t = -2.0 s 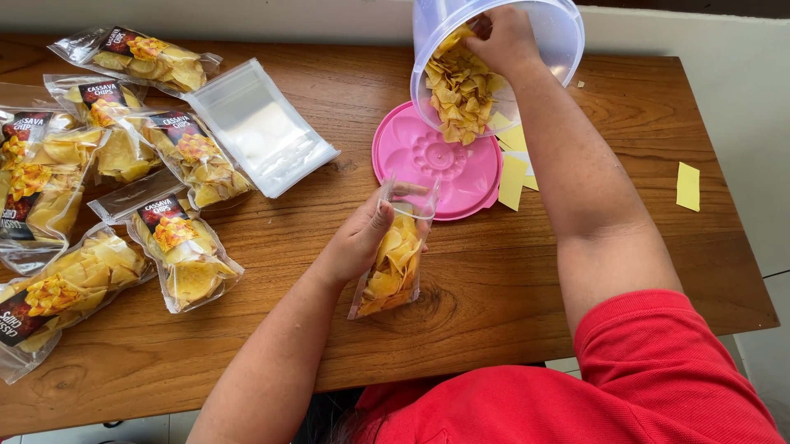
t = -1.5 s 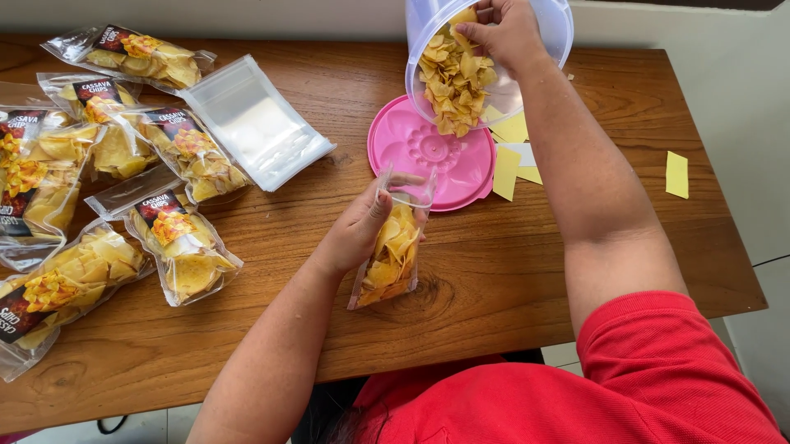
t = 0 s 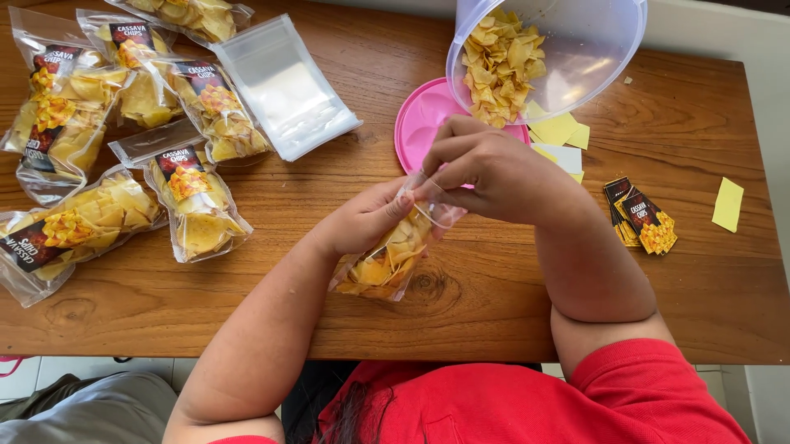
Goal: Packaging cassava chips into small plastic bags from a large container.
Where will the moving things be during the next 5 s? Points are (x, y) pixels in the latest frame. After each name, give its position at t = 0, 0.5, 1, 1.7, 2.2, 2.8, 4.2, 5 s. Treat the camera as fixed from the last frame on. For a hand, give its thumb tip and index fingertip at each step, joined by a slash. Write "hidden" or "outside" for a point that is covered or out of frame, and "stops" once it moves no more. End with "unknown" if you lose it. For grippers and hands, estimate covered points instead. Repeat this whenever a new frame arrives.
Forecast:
clear unlabeled zip bag of chips: (395, 244) (398, 254) (393, 249) (388, 247) (397, 253) (417, 238) (429, 231) (422, 219)
left hand: (412, 188)/(444, 186) (423, 202)/(452, 203) (417, 194)/(452, 186) (409, 194)/(448, 188) (416, 194)/(445, 199) (427, 277)/(458, 194) (438, 228)/(438, 188) (429, 210)/(416, 169)
right hand: (422, 195)/(433, 202) (432, 203)/(432, 211) (422, 217)/(418, 212) (406, 217)/(425, 208) (420, 239)/(435, 226) (459, 179)/(455, 171) (507, 49)/(515, 25) (514, 36)/(524, 21)

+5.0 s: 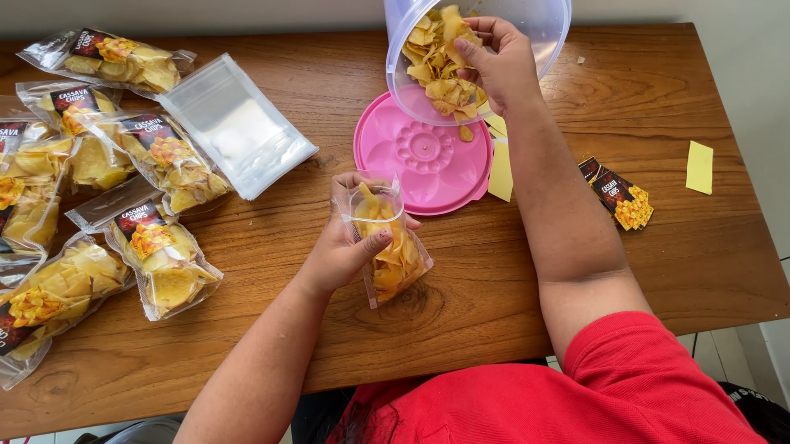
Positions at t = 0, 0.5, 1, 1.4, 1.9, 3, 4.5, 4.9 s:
clear unlabeled zip bag of chips: (386, 244) (387, 242) (377, 235) (387, 237) (385, 242) (383, 258) (375, 256) (381, 263)
small pinch of cassava chips: hidden (469, 63) (475, 51) (435, 158) (407, 189) (401, 234) hidden hidden
left hand: (390, 236)/(374, 195) (390, 235)/(377, 195) (386, 232)/(377, 182) (396, 251)/(399, 186) (397, 247)/(402, 200) (380, 240)/(414, 210) (364, 240)/(410, 204) (382, 235)/(411, 194)
right hand: (455, 43)/(463, 27) (453, 72)/(455, 51) (458, 53)/(467, 43) (438, 167)/(430, 150) (391, 199)/(393, 191) (414, 234)/(410, 237) (402, 228)/(398, 220) (406, 239)/(431, 225)

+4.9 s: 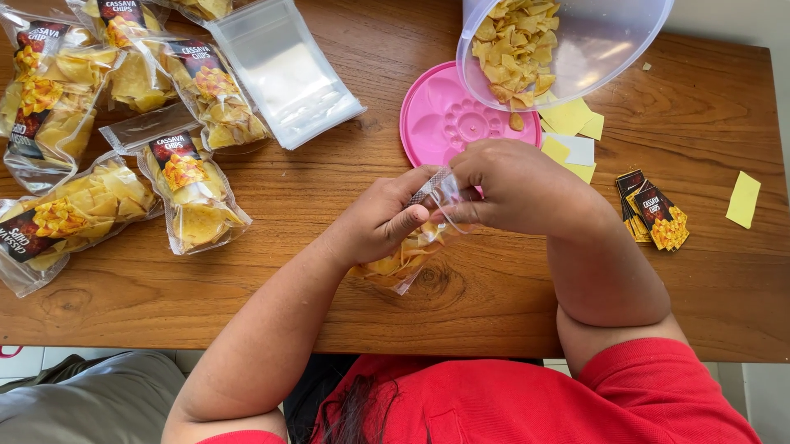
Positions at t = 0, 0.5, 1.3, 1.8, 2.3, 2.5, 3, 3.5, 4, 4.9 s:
clear unlabeled zip bag of chips: (417, 237) (426, 220) (416, 208) (399, 180) (413, 193) (428, 195) (422, 197) (432, 190) (438, 207) (432, 207)
broad yellow cassava chip: hidden hidden (447, 306) (447, 306) (451, 282) (511, 176) hidden hidden hidden hidden
small curled cassava chip: hidden (451, 203) (450, 119) (458, 100) stops
left hand: (428, 208)/(459, 171) (424, 214)/(463, 154) (407, 187)/(442, 152) (363, 156)/(395, 108) (391, 196)/(419, 126) (434, 259)/(434, 156) (447, 236)/(443, 159) (416, 209)/(443, 158) (429, 226)/(448, 186) (420, 217)/(442, 167)
right hand: (444, 217)/(474, 207) (463, 197)/(463, 192) (477, 98)/(483, 101) (465, 248)/(460, 202) (456, 283)/(461, 269) (512, 173)/(534, 158) (428, 205)/(429, 213) (452, 196)/(463, 193) (444, 249)/(454, 224) (419, 242)/(428, 210)

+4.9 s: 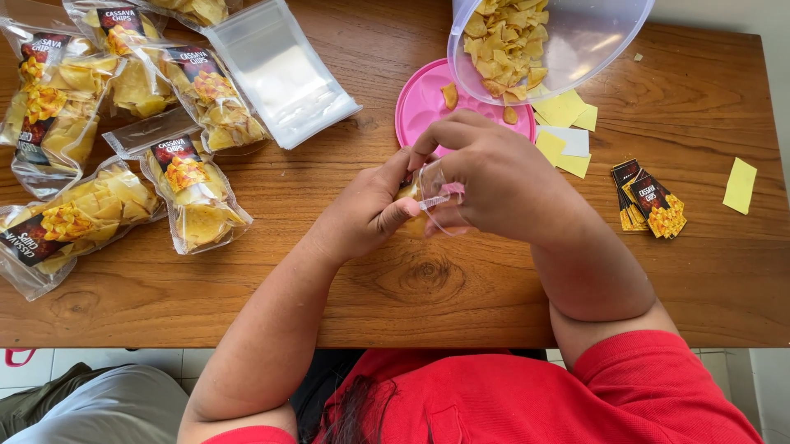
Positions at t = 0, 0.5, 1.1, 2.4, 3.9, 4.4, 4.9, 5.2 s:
clear unlabeled zip bag of chips: (428, 197) (426, 203) (421, 203) (411, 219) (420, 208) (413, 211) (414, 200) (412, 201)
left hand: (416, 205)/(437, 159) (447, 249)/(443, 170) (438, 235)/(441, 182) (432, 230)/(441, 192) (440, 247)/(432, 189) (436, 245)/(433, 170) (423, 208)/(427, 166) (422, 206)/(424, 161)
right hand: (417, 232)/(425, 200) (451, 188)/(442, 176) (457, 188)/(449, 183) (445, 222)/(439, 174) (428, 218)/(408, 194) (414, 232)/(406, 200) (525, 11)/(543, 13) (486, 58)/(491, 27)

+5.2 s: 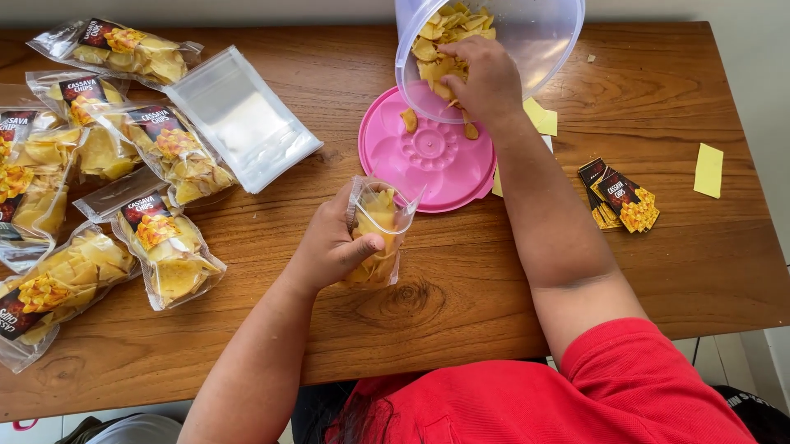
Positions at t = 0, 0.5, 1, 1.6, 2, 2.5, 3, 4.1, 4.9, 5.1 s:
small pinch of cassava chips: hidden hidden hidden hidden (470, 53) (459, 62) (470, 42) (409, 201) (400, 206) (392, 198)
left hand: (384, 239)/(387, 191) (386, 241)/(389, 195) (387, 238)/(392, 194) (388, 240)/(393, 196) (387, 241)/(392, 197) (387, 242)/(392, 196) (384, 242)/(385, 194) (421, 274)/(386, 188) (417, 238)/(383, 213) (412, 235)/(381, 209)
right hand: (442, 78)/(443, 49) (486, 48)/(479, 40) (455, 117)/(456, 76) (457, 70)/(459, 54) (457, 54)/(461, 40) (447, 70)/(452, 54) (458, 49)/(462, 31) (386, 205)/(401, 193) (386, 205)/(420, 198) (386, 180)/(407, 186)

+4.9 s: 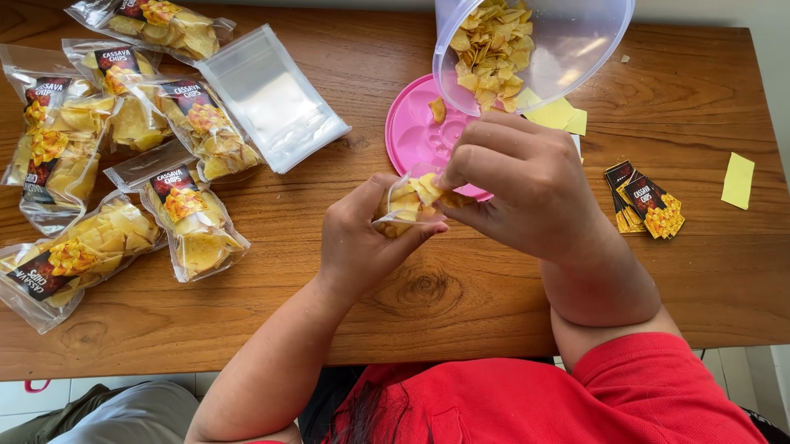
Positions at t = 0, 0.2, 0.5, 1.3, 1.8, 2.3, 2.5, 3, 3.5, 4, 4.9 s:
left hand: (444, 225)/(411, 199) (440, 222)/(409, 194) (447, 228)/(417, 201) (453, 234)/(425, 196) (457, 235)/(427, 190) (450, 228)/(422, 189) (450, 233)/(424, 183) (450, 232)/(418, 177) (454, 236)/(426, 190) (445, 224)/(417, 178) (447, 224)/(419, 178)
right hand: (421, 188)/(455, 184) (420, 164)/(442, 171) (421, 175)/(446, 184) (439, 179)/(446, 193) (449, 191)/(456, 181) (428, 194)/(462, 201) (432, 199)/(441, 192) (442, 179)/(434, 173) (426, 191)/(467, 199) (437, 226)/(419, 191) (439, 223)/(418, 204)

